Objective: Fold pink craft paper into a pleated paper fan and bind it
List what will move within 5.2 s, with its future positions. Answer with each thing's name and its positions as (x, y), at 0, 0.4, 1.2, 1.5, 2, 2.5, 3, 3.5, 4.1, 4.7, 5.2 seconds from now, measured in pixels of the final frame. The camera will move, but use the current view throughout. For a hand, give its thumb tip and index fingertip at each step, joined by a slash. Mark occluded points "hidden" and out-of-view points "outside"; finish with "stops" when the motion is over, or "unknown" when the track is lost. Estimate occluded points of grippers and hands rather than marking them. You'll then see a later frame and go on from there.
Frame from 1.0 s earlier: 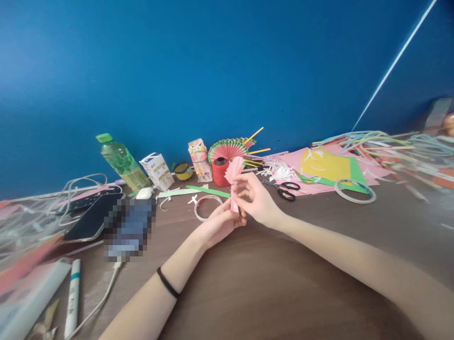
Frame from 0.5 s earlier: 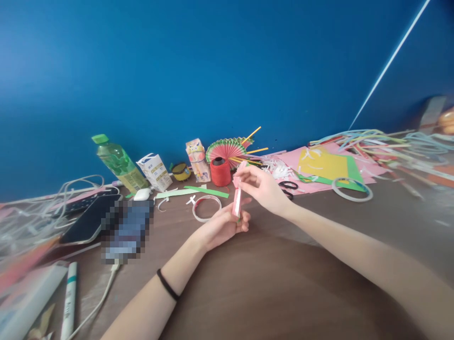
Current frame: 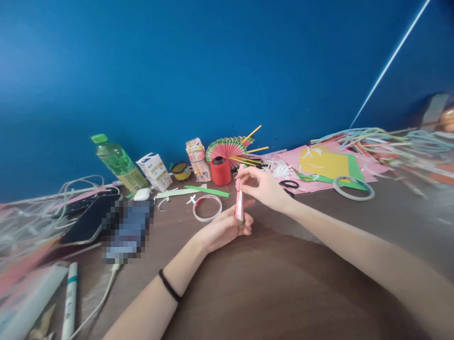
pleated pink paper bundle: (240, 192) (240, 192) (239, 192) (238, 188) (246, 184) (231, 182) (233, 185) stops
left hand: (245, 222)/(255, 204) (246, 223)/(254, 204) (246, 225)/(255, 199) (245, 224)/(253, 198) (247, 214)/(251, 206) (233, 202)/(237, 199) (235, 205)/(233, 206) (235, 208)/(237, 207) (239, 209)/(240, 208) (239, 211)/(243, 207) (238, 212)/(242, 213)
right hand: (242, 187)/(237, 180) (240, 188)/(237, 183) (240, 189)/(240, 177) (236, 186)/(240, 177) (245, 182)/(251, 166) (243, 189)/(232, 184) (238, 204)/(227, 205) (237, 204)/(231, 205) (238, 206)/(237, 211) stops

